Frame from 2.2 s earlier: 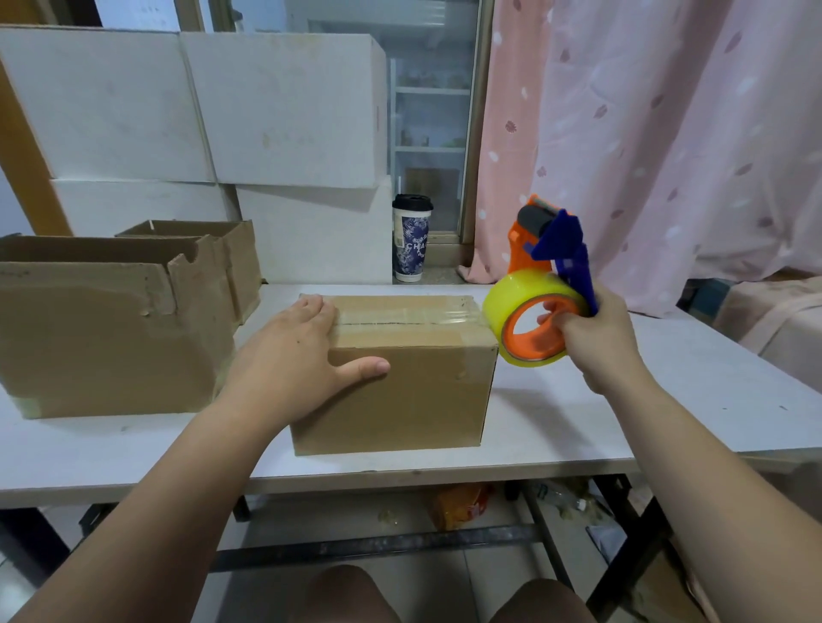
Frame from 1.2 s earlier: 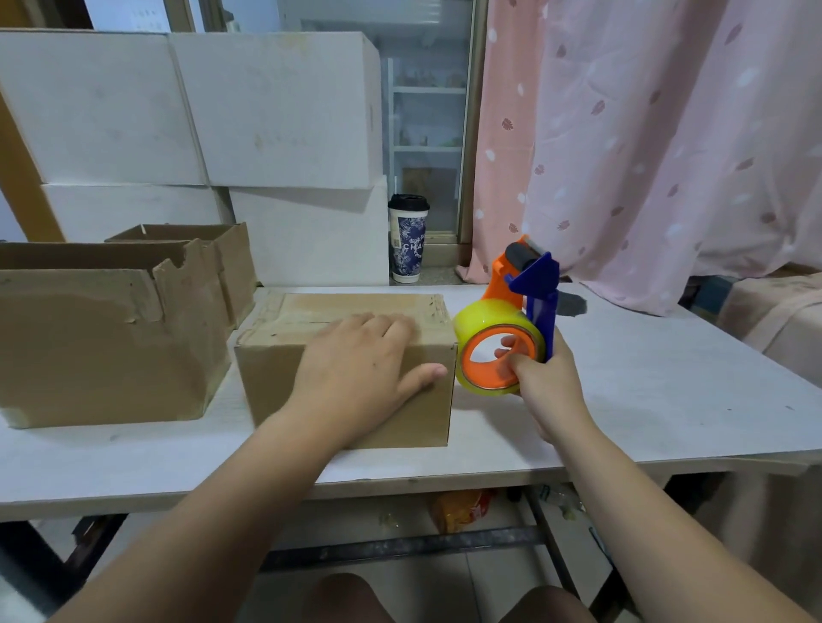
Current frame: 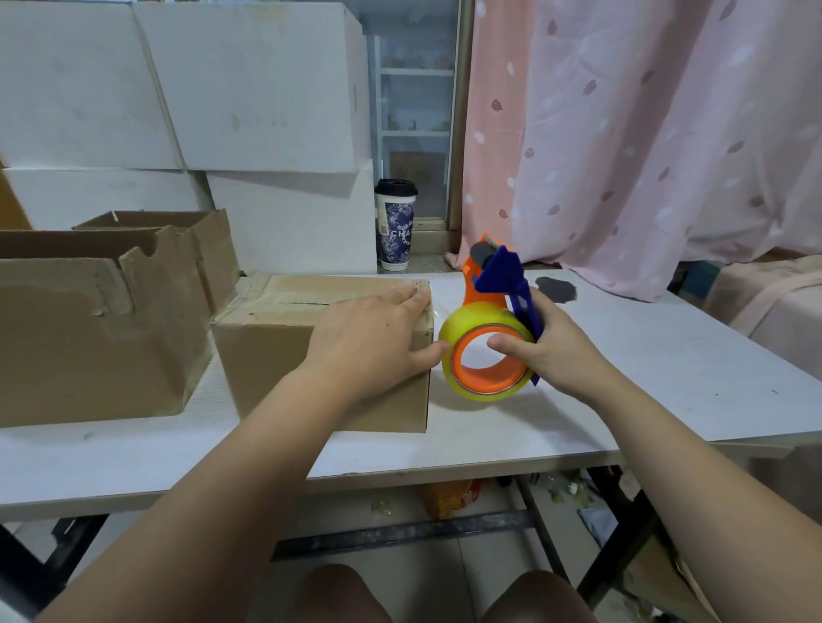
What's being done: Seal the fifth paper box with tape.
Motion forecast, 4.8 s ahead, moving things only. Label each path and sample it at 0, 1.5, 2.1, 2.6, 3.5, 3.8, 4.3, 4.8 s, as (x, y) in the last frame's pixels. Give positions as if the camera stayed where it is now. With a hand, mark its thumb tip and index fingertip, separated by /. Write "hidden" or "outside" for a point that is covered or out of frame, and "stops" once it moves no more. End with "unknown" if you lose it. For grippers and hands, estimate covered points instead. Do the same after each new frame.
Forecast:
small taped brown cardboard box: (325, 351) (323, 349) (318, 347) (323, 341) (344, 333) (345, 335) (364, 331) (364, 318)
blue and orange tape dispenser with yellow tape roll: (492, 325) (522, 350) (526, 314) (519, 302) (527, 405) (541, 391) (538, 352) (470, 278)
left hand: (451, 327)/(436, 265) (445, 330)/(435, 268) (430, 336)/(422, 308) (437, 329)/(421, 315) (438, 356)/(435, 328) (411, 334)/(431, 301) (387, 321)/(413, 279) (350, 310)/(367, 278)
right hand: (476, 330)/(492, 280) (509, 341)/(490, 284) (477, 305)/(448, 268) (465, 294)/(447, 280) (514, 374)/(479, 405) (535, 360)/(497, 384) (544, 317)/(500, 338) (476, 236)/(457, 278)

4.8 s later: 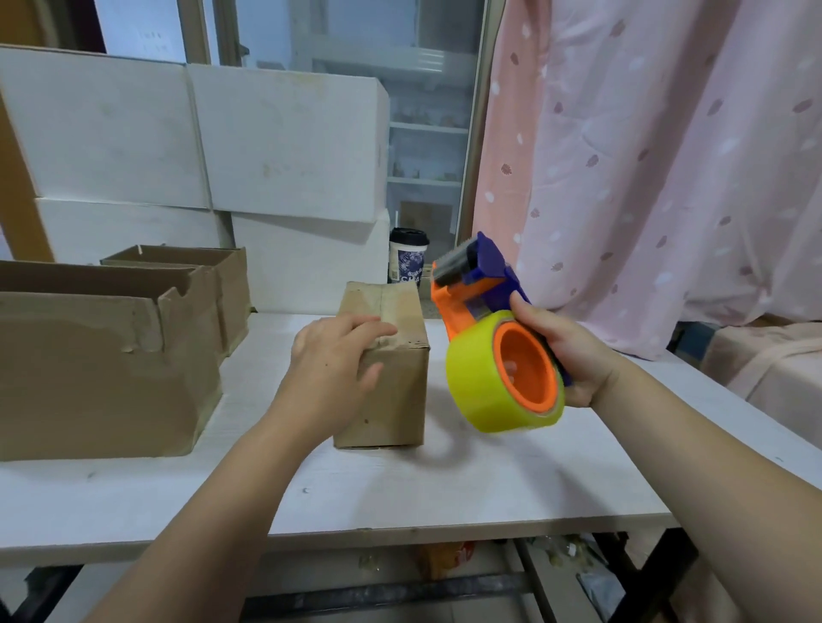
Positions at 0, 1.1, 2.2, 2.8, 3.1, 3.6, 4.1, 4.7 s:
blue and orange tape dispenser with yellow tape roll: (497, 338) (420, 296) (396, 287) stops
left hand: (372, 358)/(391, 328) (343, 303)/(356, 299) (320, 339)/(323, 344) (318, 330)/(325, 345) (319, 336)/(321, 351) (324, 337)/(318, 355) (351, 360)/(326, 318) (348, 342)/(353, 319)
right hand: (505, 300)/(482, 336) (401, 281)/(391, 220) (386, 269)/(391, 205) (411, 283)/(425, 217) (409, 268)/(427, 213) (405, 277)/(427, 213) (408, 273)/(427, 210) (392, 259)/(396, 204)

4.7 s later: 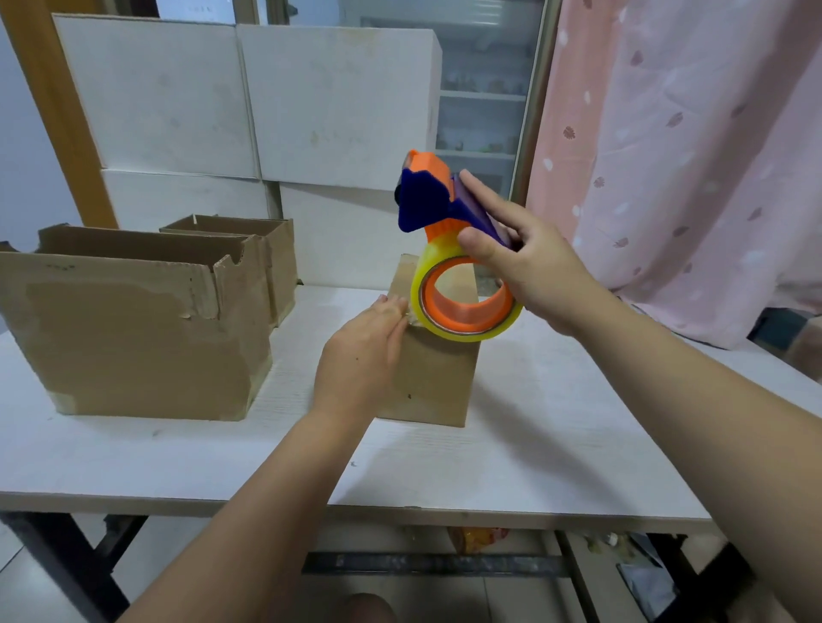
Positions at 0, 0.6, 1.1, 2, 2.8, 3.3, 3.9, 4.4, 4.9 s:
small taped brown cardboard box: (430, 344) (434, 341) (437, 339) (436, 339) (413, 323) (395, 326) stops
blue and orange tape dispenser with yellow tape roll: (459, 252) (494, 263) (536, 290) (547, 322) (514, 331) (502, 312) (514, 330) (526, 356) (544, 364)
left hand: (400, 317)/(404, 293) (398, 341)/(408, 313) (402, 345)/(408, 317) (401, 346)/(413, 315) (464, 348)/(462, 302) (423, 325)/(435, 309) (415, 326)/(425, 312) (418, 316)/(432, 301) (417, 320)/(426, 309)
right hand: (456, 225)/(461, 164) (476, 247)/(450, 188) (518, 281)/(501, 219) (549, 305)/(533, 266) (517, 326)/(524, 278) (486, 306)/(491, 246) (518, 334)/(525, 276) (505, 369)/(510, 302) (530, 360)/(528, 303)

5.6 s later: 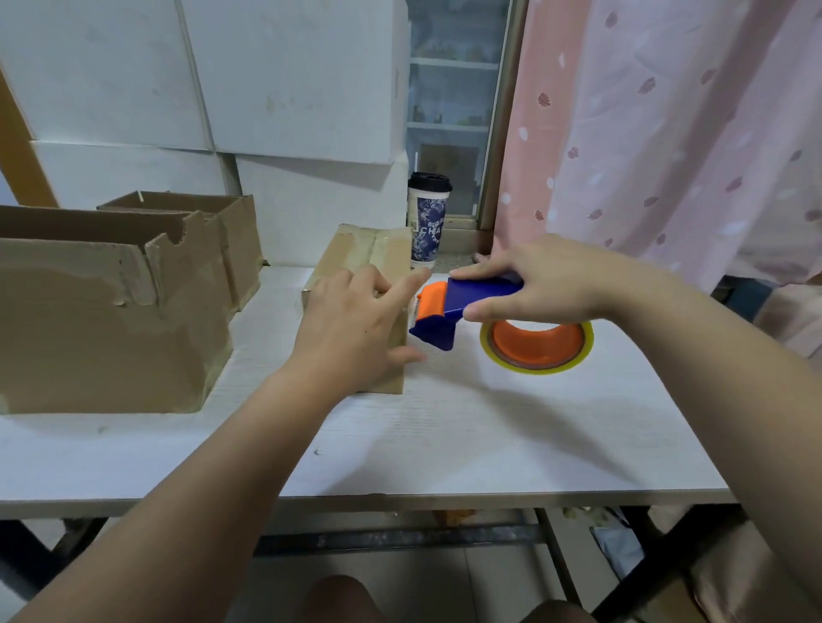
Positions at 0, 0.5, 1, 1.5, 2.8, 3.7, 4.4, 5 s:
blue and orange tape dispenser with yellow tape roll: (505, 324) (499, 347) (509, 409) (521, 390) (513, 400) stops
left hand: (420, 351)/(420, 267) (428, 376)/(415, 335) (431, 380)/(422, 359) (419, 376)/(382, 371) (384, 305)/(403, 272) (319, 306)/(338, 285) (326, 307)/(338, 291) (336, 302)/(336, 296)
right hand: (458, 303)/(442, 265) (442, 323)/(442, 314) (481, 362)/(504, 408) (497, 338)/(515, 389) (438, 286)/(443, 236) (411, 304)/(390, 283) stops

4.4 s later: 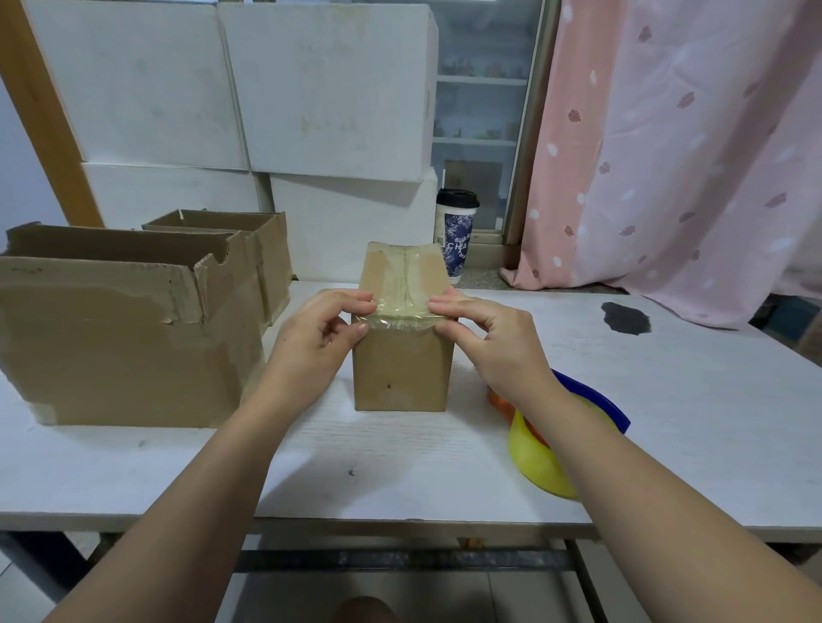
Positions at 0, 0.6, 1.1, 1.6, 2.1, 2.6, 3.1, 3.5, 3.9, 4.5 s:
small taped brown cardboard box: (403, 328) (403, 328) (404, 329) (404, 329) (405, 328) (392, 329) (396, 326) (414, 337) (456, 342) (444, 355)
blue and orange tape dispenser with yellow tape roll: (554, 428) (554, 428) (554, 428) (554, 428) (554, 428) (562, 424) (584, 382) (603, 329) (631, 294) (599, 304)
left hand: (362, 325)/(376, 310) (372, 321)/(373, 315) (405, 316)/(391, 309) (378, 312)/(392, 302) (371, 317)/(385, 280) (433, 331)/(440, 324) (396, 284)/(395, 249) (404, 307)/(408, 278) (451, 326)/(454, 308) (418, 314)/(434, 318)
right hand: (438, 324)/(425, 303) (441, 322)/(425, 306) (423, 312)/(426, 311) (433, 321)/(425, 309) (519, 357)/(509, 330) (556, 410)/(574, 419) (572, 393)/(561, 404) (611, 306)/(559, 326) (657, 277)/(615, 279) (622, 282)/(590, 287)

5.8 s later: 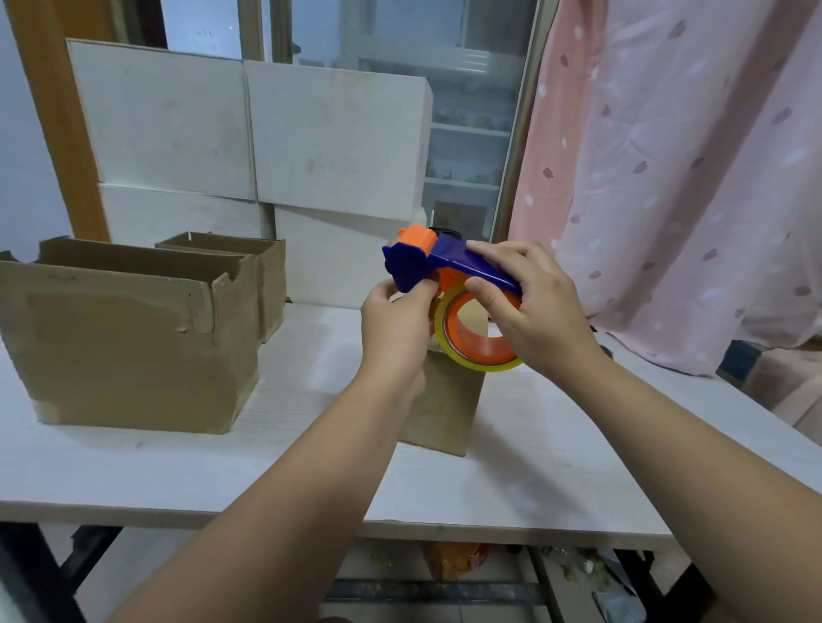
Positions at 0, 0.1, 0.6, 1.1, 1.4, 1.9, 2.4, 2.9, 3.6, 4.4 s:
blue and orange tape dispenser with yellow tape roll: (459, 297) (460, 296) (459, 299) (472, 289) (464, 279) (464, 282) (459, 286) (457, 285) (458, 285) (450, 292)
left hand: (436, 276)/(419, 270) (432, 280)/(411, 270) (379, 296)/(383, 291) (388, 320)/(398, 319) (379, 334)/(387, 332) (379, 343)/(386, 340) (378, 354)/(388, 348) (384, 347)/(388, 347) (415, 366)/(377, 327) (394, 354)/(399, 334)
right hand: (472, 273)/(470, 238) (474, 273)/(472, 238) (477, 282)/(472, 236) (494, 274)/(495, 237) (496, 273)/(503, 238) (491, 281)/(489, 239) (485, 300)/(482, 245) (481, 299)/(481, 240) (476, 294)/(484, 239) (467, 285)/(454, 232)

